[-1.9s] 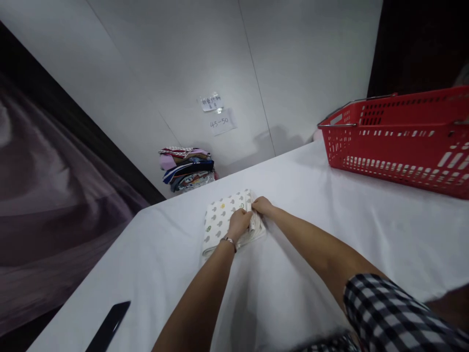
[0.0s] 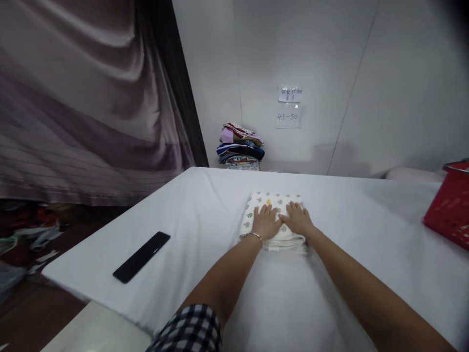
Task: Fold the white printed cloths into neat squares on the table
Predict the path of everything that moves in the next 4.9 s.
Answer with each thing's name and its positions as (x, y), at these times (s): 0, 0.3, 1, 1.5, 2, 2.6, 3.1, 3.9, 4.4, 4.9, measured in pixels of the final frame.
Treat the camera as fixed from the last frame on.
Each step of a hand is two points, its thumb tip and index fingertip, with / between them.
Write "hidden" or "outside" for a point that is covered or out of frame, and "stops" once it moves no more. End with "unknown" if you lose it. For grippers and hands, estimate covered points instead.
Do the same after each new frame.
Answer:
left hand: (283, 218)/(279, 209) (271, 222)/(270, 213) (244, 218)/(245, 215) (250, 243)/(243, 237) (240, 240)/(240, 241) (244, 239)/(242, 239) (240, 241)/(244, 227) (246, 244)/(254, 236) (246, 244)/(254, 236) (243, 241)/(252, 235)
right hand: (283, 209)/(286, 200) (283, 216)/(286, 208) (283, 235)/(283, 224) (278, 246)/(278, 228) (278, 252)/(277, 234) unknown

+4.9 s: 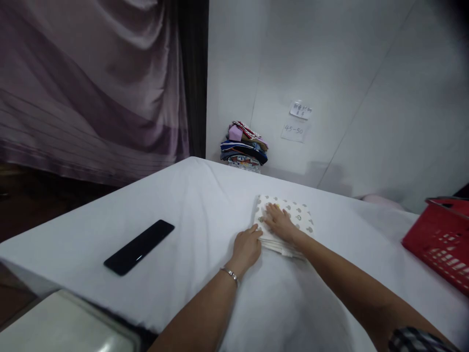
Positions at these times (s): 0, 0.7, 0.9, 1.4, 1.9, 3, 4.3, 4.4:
white printed cloth: (284, 224) (287, 226) (287, 226) (299, 232) (295, 228) (300, 231) (304, 230) (305, 230)
left hand: (257, 240)/(264, 236) (258, 235)/(258, 222) (256, 231)/(256, 223) (276, 255)/(280, 253) (282, 263)/(285, 252) (280, 260)/(280, 262) (289, 263)/(285, 259) (289, 264)/(291, 257)
right hand: (265, 219)/(267, 208) (305, 219)/(310, 215) (303, 224)/(307, 227) (313, 224)/(319, 219) (268, 212)/(269, 204) (299, 265)/(292, 251) (288, 257)/(283, 252) (290, 258)/(284, 253)

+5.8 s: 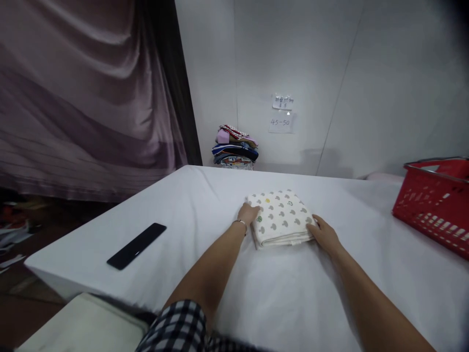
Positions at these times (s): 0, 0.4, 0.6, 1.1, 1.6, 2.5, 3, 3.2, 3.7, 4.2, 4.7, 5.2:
right hand: (310, 225)/(312, 216) (298, 230)/(306, 217) (300, 224)/(303, 224) (304, 224)/(306, 229) (304, 226)/(307, 226) (304, 229)/(310, 234) (304, 228)/(309, 231) (303, 229)/(309, 233) (303, 233)/(309, 235) (308, 225)/(311, 229) (302, 230)/(309, 233) (305, 228)/(310, 232)

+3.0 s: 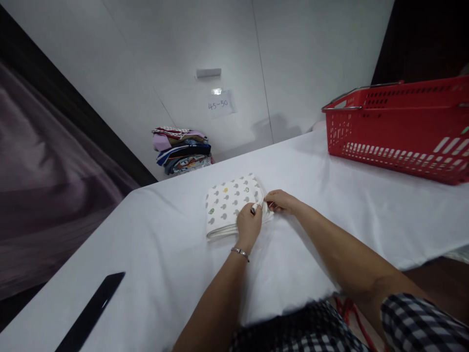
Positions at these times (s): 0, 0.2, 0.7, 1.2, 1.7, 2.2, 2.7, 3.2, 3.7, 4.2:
left hand: (258, 207)/(258, 209) (257, 207)/(258, 209) (257, 209)/(257, 208) (252, 209)/(251, 206) (256, 211)/(255, 206) (257, 211)/(255, 209) (254, 209)/(252, 211) (260, 214)/(257, 209) (243, 204)/(239, 204) (244, 205)/(239, 205)

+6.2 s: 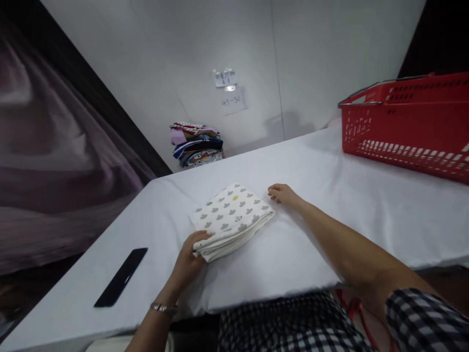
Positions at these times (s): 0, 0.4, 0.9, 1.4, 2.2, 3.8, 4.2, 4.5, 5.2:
white printed cloth: (231, 220) (232, 219) (256, 214) (260, 209) (254, 204) stops
left hand: (208, 248)/(209, 238) (205, 249)/(210, 242) (216, 221)/(226, 217) (229, 213)/(224, 210) (265, 225)/(267, 228) (282, 220)/(286, 219) (282, 219)/(285, 217) (282, 226)/(285, 225) (284, 231)/(287, 234)
right hand: (268, 191)/(267, 191) (249, 201)/(252, 185) (287, 209)/(301, 193) (276, 181)/(285, 167) (281, 213)/(280, 211) (276, 175)/(277, 175) (276, 176)/(277, 177) (277, 175)/(278, 178) (276, 174)/(279, 180)

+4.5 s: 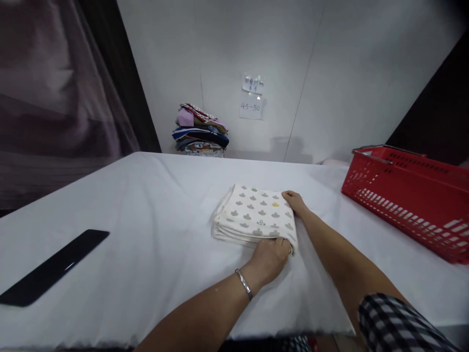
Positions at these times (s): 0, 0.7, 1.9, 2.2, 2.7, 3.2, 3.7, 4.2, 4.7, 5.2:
left hand: (282, 250)/(285, 250) (286, 257)/(287, 261) (291, 254)/(289, 257) (288, 256)/(287, 261) (288, 260)/(286, 264) (289, 258)/(287, 260) (284, 253)/(285, 246) (277, 251)/(281, 240) (235, 230)/(246, 227) (239, 238)/(245, 226)
right hand: (283, 194)/(282, 197) (283, 193)/(282, 199) (290, 225)/(288, 224) (286, 211)/(283, 204) (270, 206)/(269, 197) (284, 215)/(280, 212) (293, 265)/(289, 243) (290, 254)/(287, 242) (282, 255)/(277, 245) (267, 245)/(264, 239)

